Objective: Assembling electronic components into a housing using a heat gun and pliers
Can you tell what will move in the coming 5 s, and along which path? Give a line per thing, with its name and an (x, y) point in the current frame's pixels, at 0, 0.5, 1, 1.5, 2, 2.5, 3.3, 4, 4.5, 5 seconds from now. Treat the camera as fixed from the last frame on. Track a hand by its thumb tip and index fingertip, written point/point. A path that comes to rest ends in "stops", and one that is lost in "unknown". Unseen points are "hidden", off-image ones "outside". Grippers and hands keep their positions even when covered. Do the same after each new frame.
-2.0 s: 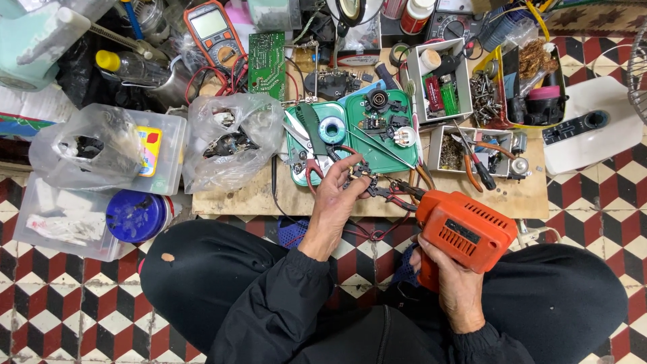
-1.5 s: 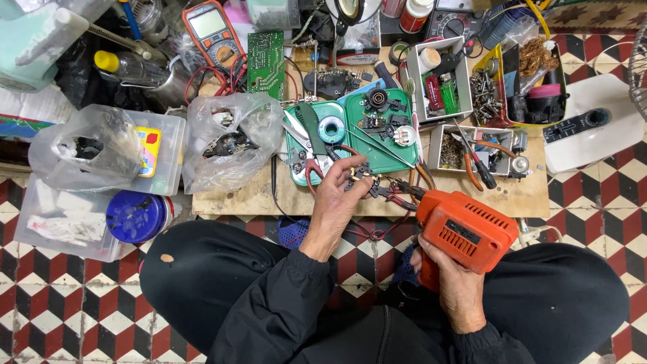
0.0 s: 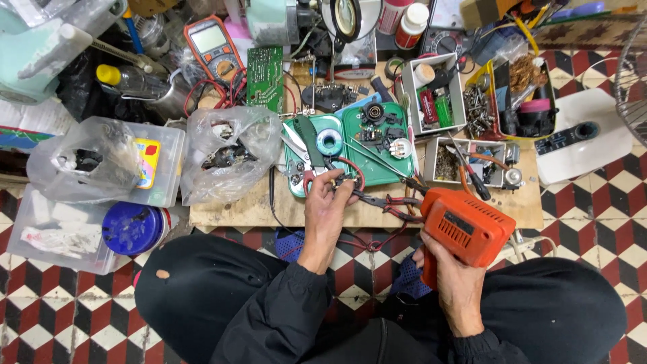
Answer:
orange soldering gun: (461, 226) (428, 192) (420, 190) (420, 189) (419, 189) (420, 189) (420, 189) (417, 191) (420, 191) (505, 197)
small black switch component with metal contacts: (340, 186) (307, 176) (308, 178) (310, 179) (310, 179) (311, 180) (312, 180) (313, 181) (315, 181) (346, 179)
left hand: (349, 185)/(344, 172) (292, 168)/(300, 166) (293, 170)/(295, 162) (295, 169)/(298, 163) (296, 169)/(300, 164) (296, 170)/(301, 163) (298, 170)/(302, 164) (299, 170)/(304, 164) (300, 170)/(305, 164) (338, 168)/(340, 160)
right hand: (431, 237)/(438, 222) (401, 205)/(404, 199) (394, 202)/(395, 198) (394, 201)/(396, 196) (393, 200)/(396, 196) (393, 199)/(397, 195) (393, 200)/(396, 195) (393, 201)/(393, 198) (394, 201)/(395, 197) (470, 200)/(473, 197)

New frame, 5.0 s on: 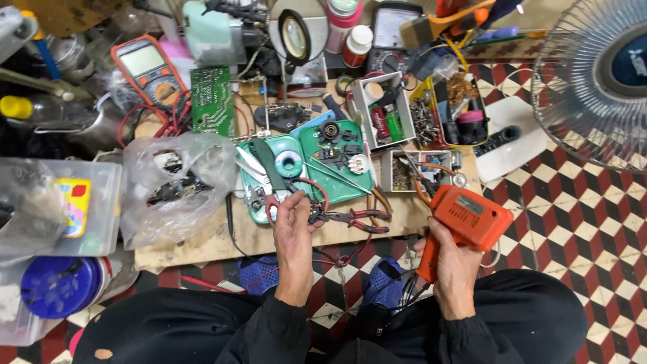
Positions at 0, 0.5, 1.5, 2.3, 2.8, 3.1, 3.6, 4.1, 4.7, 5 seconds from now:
orange soldering gun: (466, 218) (437, 197) (501, 247) (449, 255) (457, 255) (514, 221) (500, 169) (446, 160) (436, 162) (436, 162)
small black switch component with metal contacts: (314, 213) (331, 204) (324, 223) (310, 235) (315, 239) (302, 228) (310, 220) (296, 233) (302, 225) (299, 227)
left hand: (305, 203)/(305, 193) (331, 213)/(327, 189) (323, 235)/(317, 200) (298, 236)/(306, 212) (302, 237)/(312, 214) (294, 230)/(292, 205) (299, 222)/(297, 204) (281, 233)/(284, 217) (288, 227)/(288, 207) (282, 232)/(287, 206)
right hand: (435, 223)/(437, 219) (414, 206)/(410, 210) (456, 252)/(460, 232) (409, 272)/(411, 239) (416, 271)/(418, 254) (474, 241)/(509, 195) (490, 185)/(476, 186) (440, 166)/(430, 182) (487, 200)/(486, 187) (365, 224)/(368, 206)

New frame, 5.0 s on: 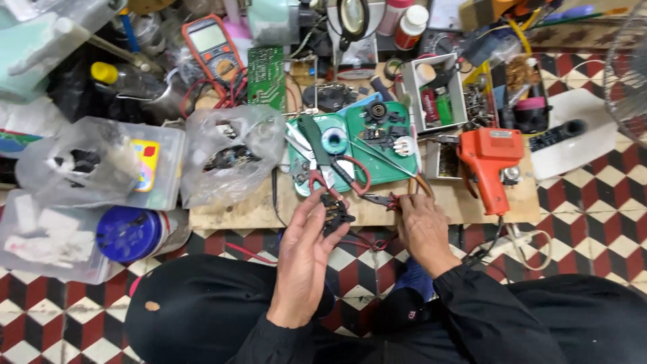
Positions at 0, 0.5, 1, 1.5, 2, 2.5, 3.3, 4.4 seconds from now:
small black switch component with metal contacts: (335, 211) (326, 219) (342, 219) (343, 225) (343, 224) (344, 226) (345, 227) (352, 236)
red-handled needle-nose pliers: (391, 203) (382, 207) (407, 266) (384, 250) (387, 251) (386, 250) (388, 251) (391, 254)
left hand: (318, 214)/(324, 190) (308, 213)/(319, 193) (323, 216)/(327, 201) (330, 220)/(327, 211) (330, 220)/(326, 211) (330, 221)/(329, 213) (335, 225)/(332, 215) (337, 227)/(347, 214)
right hand: (401, 216)/(404, 198) (385, 223)/(395, 209) (398, 285)/(395, 300) (384, 272)/(387, 246) (389, 269)/(390, 240) (383, 269)/(388, 238) (382, 271)/(385, 249) (392, 274)/(392, 252)

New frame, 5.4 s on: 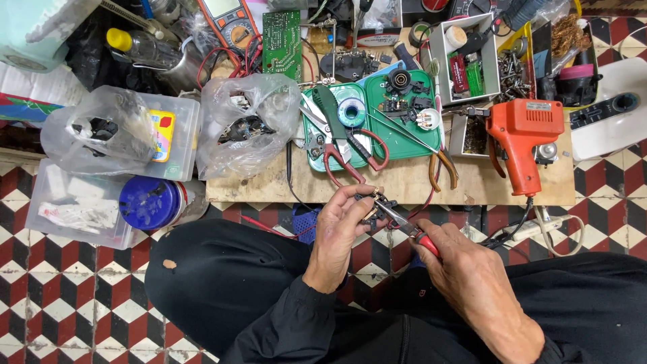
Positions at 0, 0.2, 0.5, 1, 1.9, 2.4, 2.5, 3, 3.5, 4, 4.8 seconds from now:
small black switch component with metal contacts: (377, 209) (377, 210) (380, 210) (384, 212) (387, 216) (386, 217) (386, 217) (390, 215) stops
red-handled needle-nose pliers: (418, 234) (418, 235) (422, 235) (430, 237) (438, 239) (434, 239) (434, 240) (443, 251) (434, 257) (441, 252) (409, 201)
left hand: (367, 204)/(373, 190) (369, 202)/(376, 188) (374, 206)/(383, 183) (381, 212)/(390, 190) (384, 216)/(393, 192) (384, 220)/(386, 190) (385, 219)/(384, 191) (382, 215)/(382, 196) (373, 209)/(381, 189) (378, 210)/(384, 191) (386, 210)/(385, 188)
right hand: (420, 250)/(420, 223) (420, 251)/(422, 226) (424, 253)/(425, 226) (432, 254)/(433, 228) (438, 254)/(437, 229) (433, 257)/(437, 231) (434, 257)/(436, 232) (441, 270)/(442, 251) (429, 273)/(428, 260) (434, 267)/(426, 263) (411, 216)/(411, 201)

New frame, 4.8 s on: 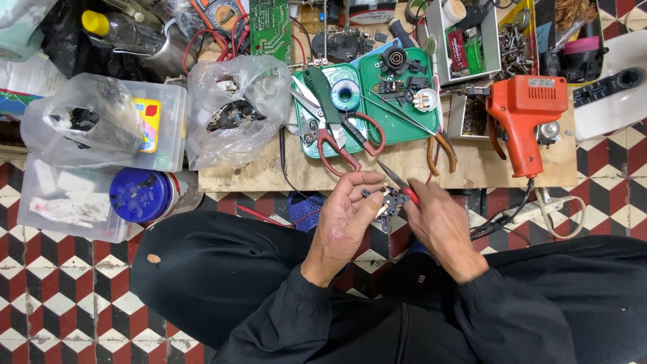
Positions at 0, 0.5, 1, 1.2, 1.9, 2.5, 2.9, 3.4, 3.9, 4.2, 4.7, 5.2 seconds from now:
small black switch component with metal contacts: (388, 203) (390, 201) (398, 202) (400, 202) (402, 207) (392, 206) stops
red-handled needle-nose pliers: (406, 188) (391, 167) (397, 169) stops
left hand: (382, 198)/(381, 175) (386, 199)/(393, 178) (394, 201)/(399, 179) (397, 202)/(401, 178) (404, 214)/(406, 195) (395, 208)/(397, 193) stops
right hand: (409, 202)/(409, 187) (401, 181)/(410, 148) (410, 196)/(419, 181) (416, 200)/(423, 185) (420, 211)/(421, 194) (410, 207)/(413, 200) (410, 207)/(412, 200) stops

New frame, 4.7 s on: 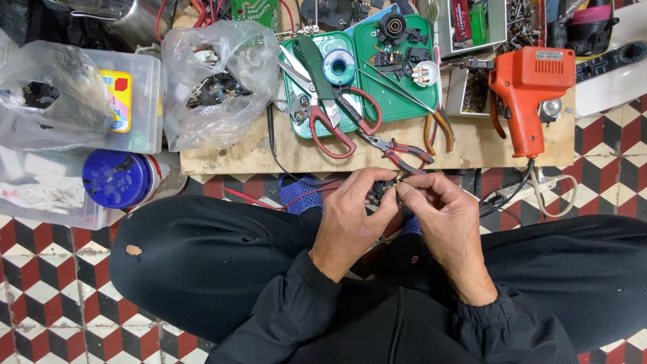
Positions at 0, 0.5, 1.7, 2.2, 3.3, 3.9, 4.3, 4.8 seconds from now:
small black switch component with metal contacts: (383, 192) (384, 191) (385, 191) (385, 184) (368, 170) (364, 173) stops
red-handled needle-nose pliers: (392, 152) (392, 152) (392, 152) (393, 153) (443, 186) (409, 205) (403, 208) (406, 210)
left hand: (393, 190)/(396, 175) (391, 189)/(394, 176) (391, 187)/(394, 175) (379, 179)/(379, 169) (370, 178)/(366, 158) (366, 179)/(362, 158) (368, 182)/(363, 161) (370, 182)/(365, 163)
right hand: (401, 188)/(405, 184) (403, 188)/(404, 185) (405, 185)/(402, 185) (435, 164)/(429, 162) (436, 204)/(422, 181) (405, 227)/(409, 199) (401, 229)/(400, 198) (400, 229)/(398, 200)

